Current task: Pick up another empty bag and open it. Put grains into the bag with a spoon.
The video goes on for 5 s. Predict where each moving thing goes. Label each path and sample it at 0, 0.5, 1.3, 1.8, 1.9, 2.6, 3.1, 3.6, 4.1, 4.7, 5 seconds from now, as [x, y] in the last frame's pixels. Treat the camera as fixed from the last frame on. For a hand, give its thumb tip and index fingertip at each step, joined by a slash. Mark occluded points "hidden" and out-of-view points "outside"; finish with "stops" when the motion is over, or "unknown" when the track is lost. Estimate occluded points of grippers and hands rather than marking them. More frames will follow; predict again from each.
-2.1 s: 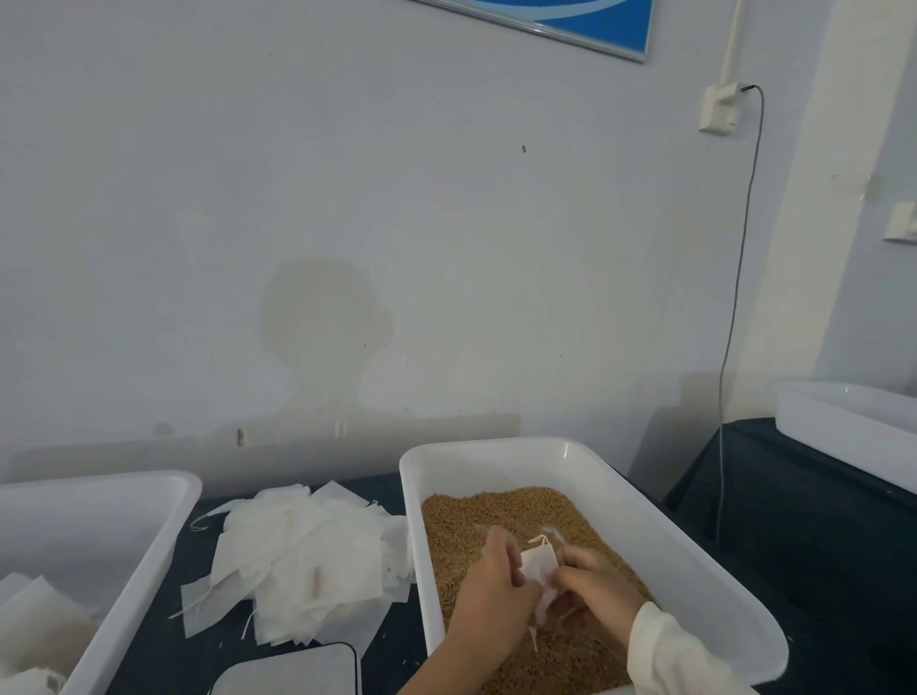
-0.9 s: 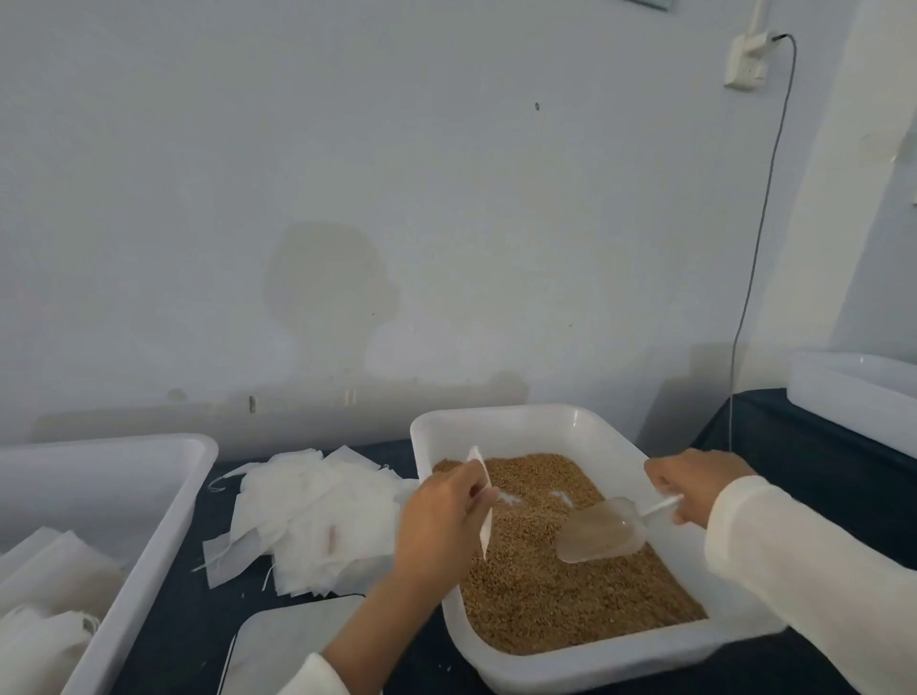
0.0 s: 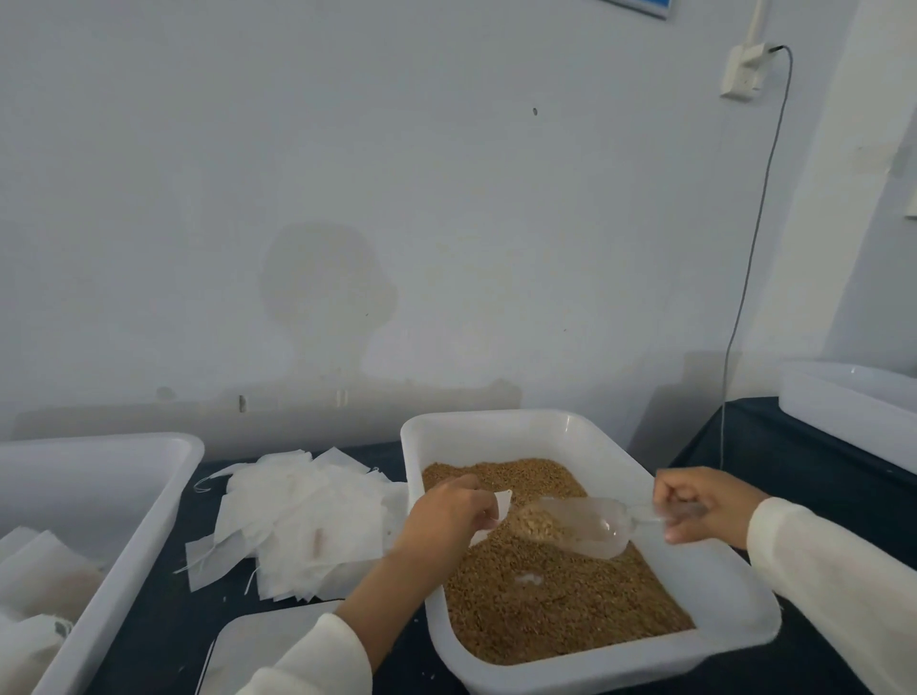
white drawstring filter bag: [496, 512] [505, 539] [494, 555] [484, 523] [482, 525] [483, 548] [484, 546] [487, 502] [388, 545] [297, 639] [296, 636]
clear plastic scoop: [590, 526] [588, 510] [562, 467] [559, 569] [550, 573] [567, 484] [566, 482] [550, 562] stops
left hand: [494, 506]/[498, 506] [519, 525]/[512, 525] [507, 510]/[503, 513] [464, 488]/[472, 488] [462, 487]/[472, 486] [484, 508]/[489, 513] [484, 502]/[488, 508] [479, 462]/[482, 471] [371, 486]/[362, 492] [274, 619]/[254, 628] [263, 618]/[265, 605]
right hand: [666, 543]/[671, 522] [654, 505]/[657, 484] [612, 422]/[606, 419] [603, 542]/[601, 537] [595, 554]/[594, 547] [630, 477]/[633, 464] [631, 489]/[641, 476] [594, 577]/[601, 546] [386, 548]/[380, 525] [297, 613]/[305, 606] [320, 601]/[310, 588]

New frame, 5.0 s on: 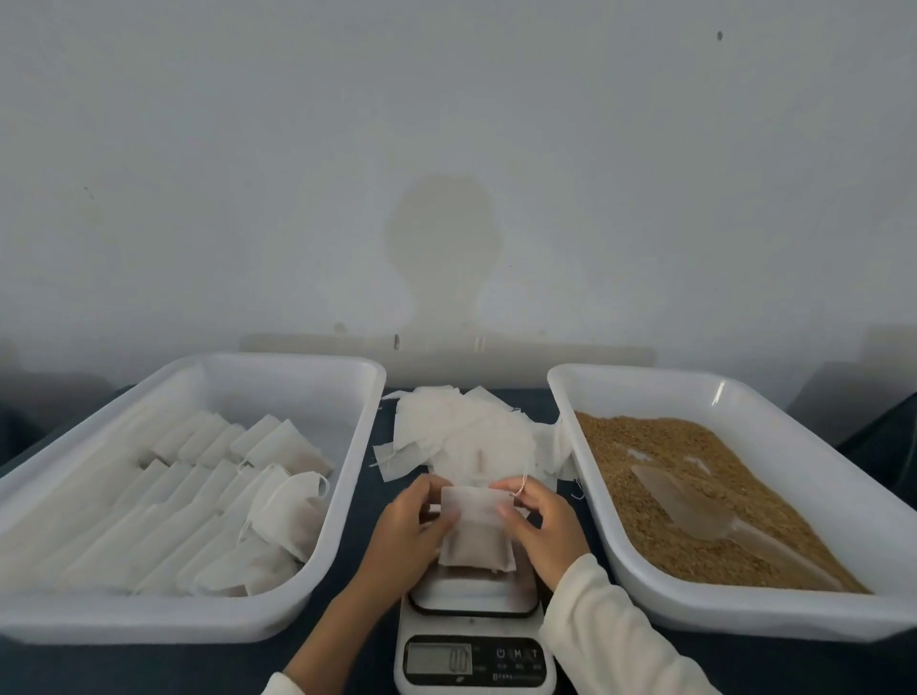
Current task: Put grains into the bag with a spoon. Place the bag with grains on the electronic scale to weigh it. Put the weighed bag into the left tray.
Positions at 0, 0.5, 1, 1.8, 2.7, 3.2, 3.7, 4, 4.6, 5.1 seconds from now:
white drawstring filter bag: [477, 529] [477, 532] [477, 532] [480, 529] [312, 396] [308, 452] [298, 449] stops
white drawstring filter bag: [489, 453] [489, 453] [489, 453] [489, 453] [489, 453] [489, 453] [489, 453] [489, 453] [509, 464] [501, 446]
left hand: [456, 509]/[457, 499] [416, 490]/[418, 479] [421, 493]/[423, 481] [466, 489]/[455, 478] [272, 379]/[270, 383] [272, 439]/[274, 429] [394, 381]/[395, 370] [458, 429]/[453, 417] [509, 466]/[499, 432] [497, 410]/[497, 416]
right hand: [498, 506]/[490, 494] [528, 507]/[522, 477] [520, 504]/[517, 478] [496, 483]/[494, 478] [361, 408]/[355, 390] [433, 428]/[416, 421] [479, 562]/[500, 509] [486, 548]/[510, 504] [550, 516]/[544, 502] [534, 513]/[530, 502]

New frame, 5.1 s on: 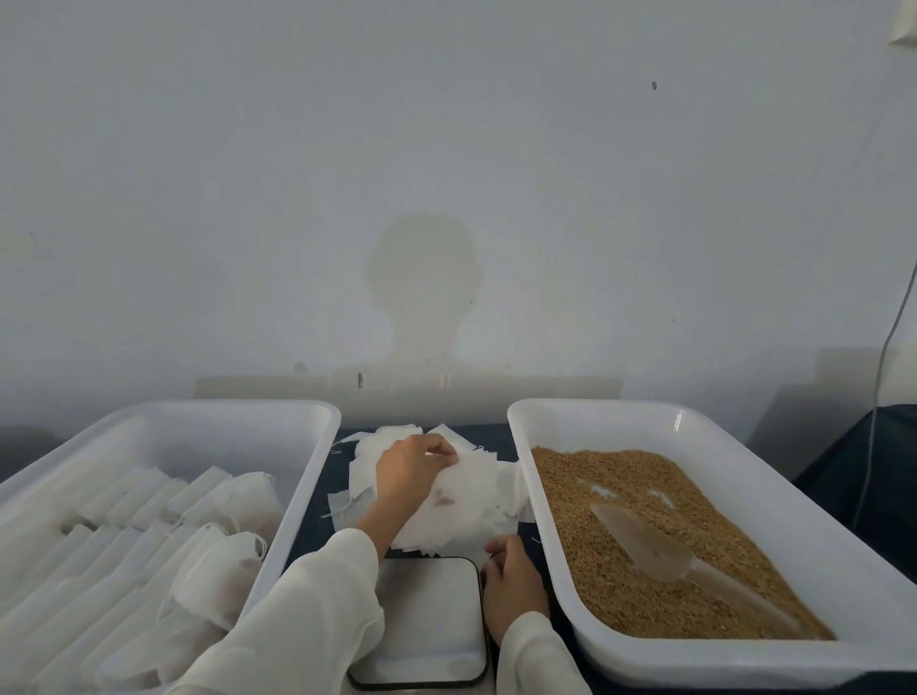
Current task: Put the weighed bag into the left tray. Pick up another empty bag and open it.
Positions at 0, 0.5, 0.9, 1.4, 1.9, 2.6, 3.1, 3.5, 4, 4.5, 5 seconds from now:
white drawstring filter bag: [456, 489] [488, 411] [588, 481] [655, 516] [646, 538] [655, 548] [655, 545] [655, 545] [612, 506] [575, 489] [583, 490]
clear plastic scoop: [673, 560] [673, 560] [673, 560] [673, 560] [673, 560] [673, 560] [673, 560] [688, 550] [708, 537] [645, 569] [659, 549]
left hand: [452, 451]/[452, 456] [446, 387]/[451, 393] [570, 462]/[562, 472] [635, 489]/[641, 505] [634, 509]/[649, 524] [633, 507]/[660, 521] [663, 507]/[650, 505] [647, 487]/[646, 484] [605, 459]/[603, 464] [583, 472]/[583, 474] [576, 472]/[589, 464]
right hand: [490, 560]/[485, 548] [508, 420]/[497, 423] [602, 477]/[598, 471] [664, 498]/[674, 497] [631, 509]/[633, 528] [674, 529]/[688, 540] [698, 515]/[704, 526] unknown

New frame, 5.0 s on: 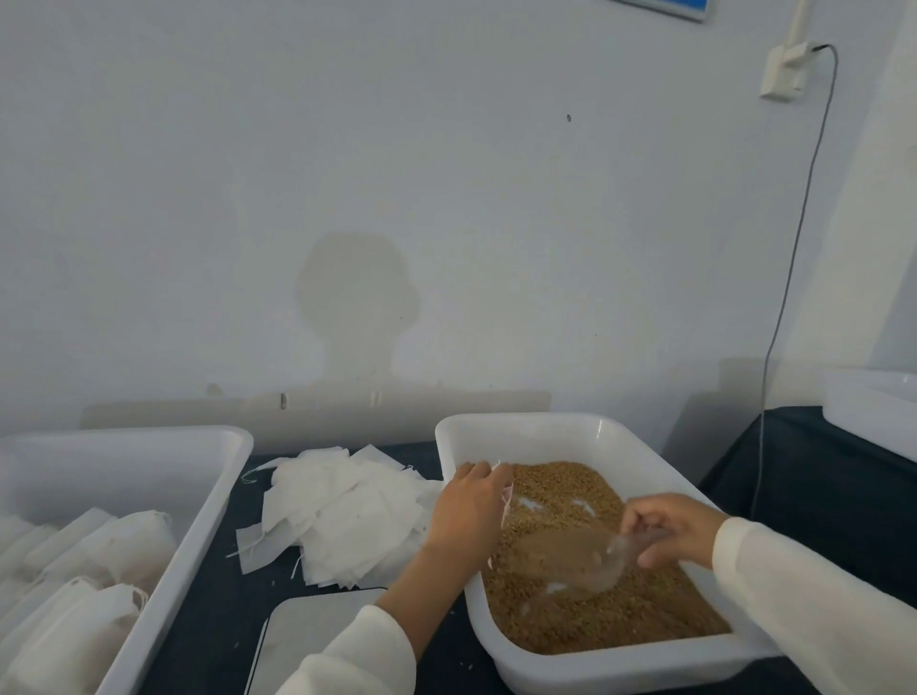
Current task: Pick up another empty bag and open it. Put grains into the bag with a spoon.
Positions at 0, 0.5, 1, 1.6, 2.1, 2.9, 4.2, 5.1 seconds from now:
white drawstring filter bag: [506, 504] [542, 520] [539, 535] [526, 532] [528, 521] [525, 553] [438, 482] [344, 613]
clear plastic scoop: [580, 557] [617, 498] [596, 485] [624, 548] [579, 596] [605, 494] [529, 638] [529, 638]
left hand: [499, 487]/[511, 478] [535, 517]/[541, 520] [545, 521]/[546, 521] [509, 500]/[530, 496] [504, 499]/[523, 489] [517, 509]/[532, 521] [401, 444]/[410, 448] [310, 599]/[303, 588]
right hand: [642, 563]/[632, 545] [675, 503]/[669, 485] [639, 457]/[631, 446] [665, 520]/[656, 511] [623, 599]/[615, 581] [658, 499]/[654, 484] [448, 490]/[448, 474] [361, 581]/[349, 578]

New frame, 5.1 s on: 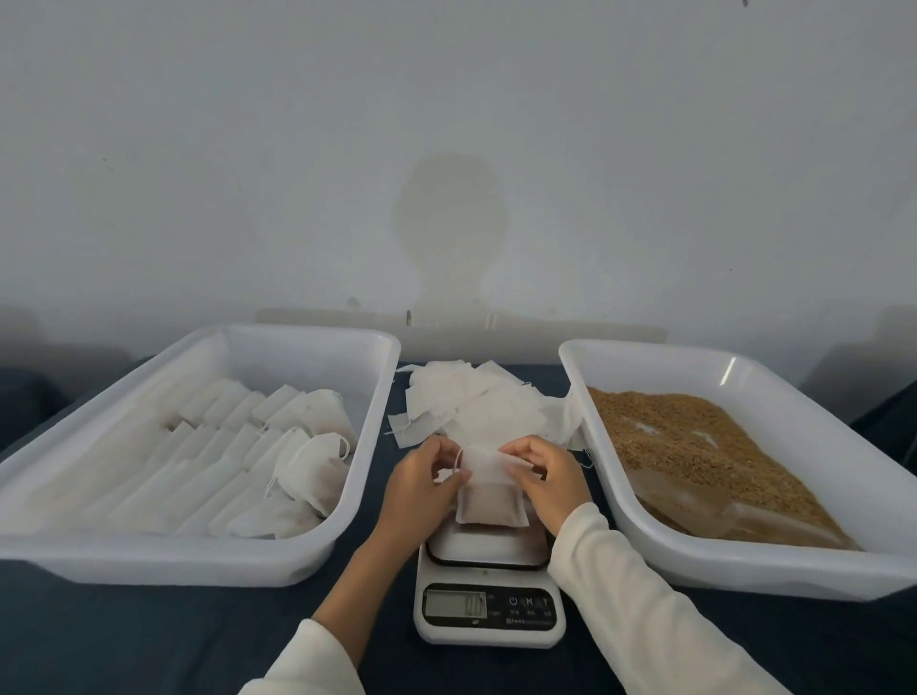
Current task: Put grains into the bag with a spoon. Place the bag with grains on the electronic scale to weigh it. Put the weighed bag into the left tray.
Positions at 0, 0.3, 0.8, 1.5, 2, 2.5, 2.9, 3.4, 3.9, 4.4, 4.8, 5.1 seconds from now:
white drawstring filter bag: [491, 487] [491, 491] [491, 491] [491, 492] [658, 416] [743, 481] [743, 479] [755, 478] [754, 477] [719, 462] [617, 425] [521, 454]
left hand: [466, 471]/[460, 461] [438, 457]/[432, 445] [447, 459]/[446, 446] [498, 447]/[495, 446] [638, 372]/[636, 381] [705, 460]/[691, 460] [709, 457]/[699, 457] [721, 462]/[716, 461] [724, 445]/[720, 445] [731, 420]/[741, 415] [596, 386]/[602, 403] [511, 413]/[506, 427]
right hand: [507, 464]/[498, 459] [536, 460]/[531, 435] [532, 468]/[529, 446] [510, 458]/[512, 434] [637, 433]/[646, 415] [737, 493]/[747, 476] [738, 491]/[747, 472] [749, 485]/[761, 469] [736, 489]/[751, 469] [703, 431]/[713, 425] [622, 395]/[617, 395] [523, 426]/[519, 431]

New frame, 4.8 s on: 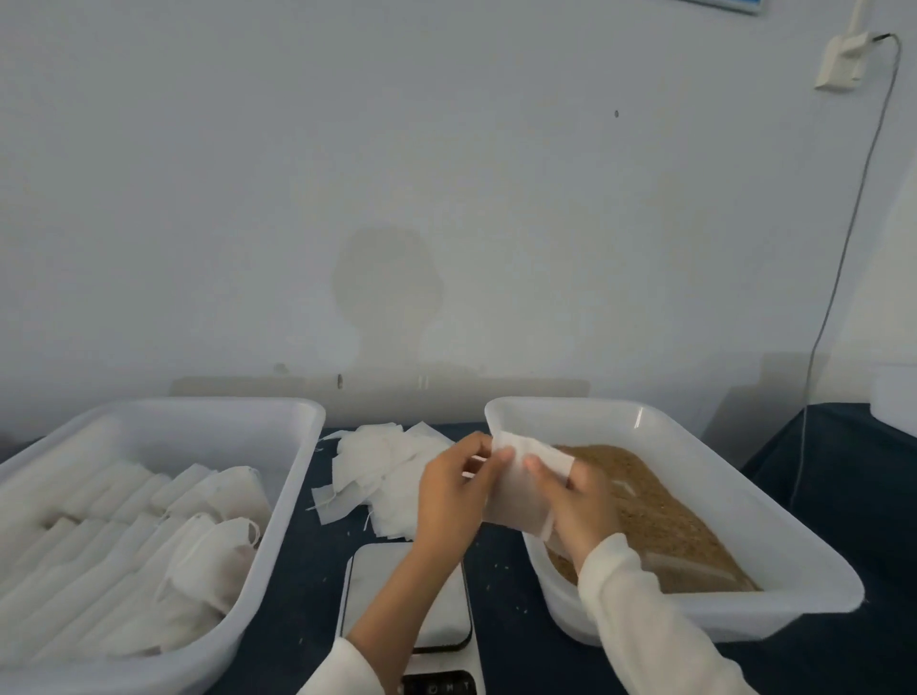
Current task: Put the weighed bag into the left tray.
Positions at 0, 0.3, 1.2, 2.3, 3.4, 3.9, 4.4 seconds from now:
white drawstring filter bag: [524, 486] [435, 524] [408, 561] [409, 557] [222, 480] [232, 494] [232, 494]
left hand: [502, 450]/[507, 467] [423, 483]/[417, 498] [355, 524]/[344, 503] [399, 516]/[393, 502] [229, 502]/[218, 509] [278, 430]/[274, 423] [379, 473]/[373, 471]
right hand: [526, 456]/[523, 456] [437, 494]/[433, 500] [452, 508]/[448, 489] [418, 504]/[418, 491] [245, 509]/[257, 503] [392, 431]/[367, 436] [440, 519]/[410, 477]

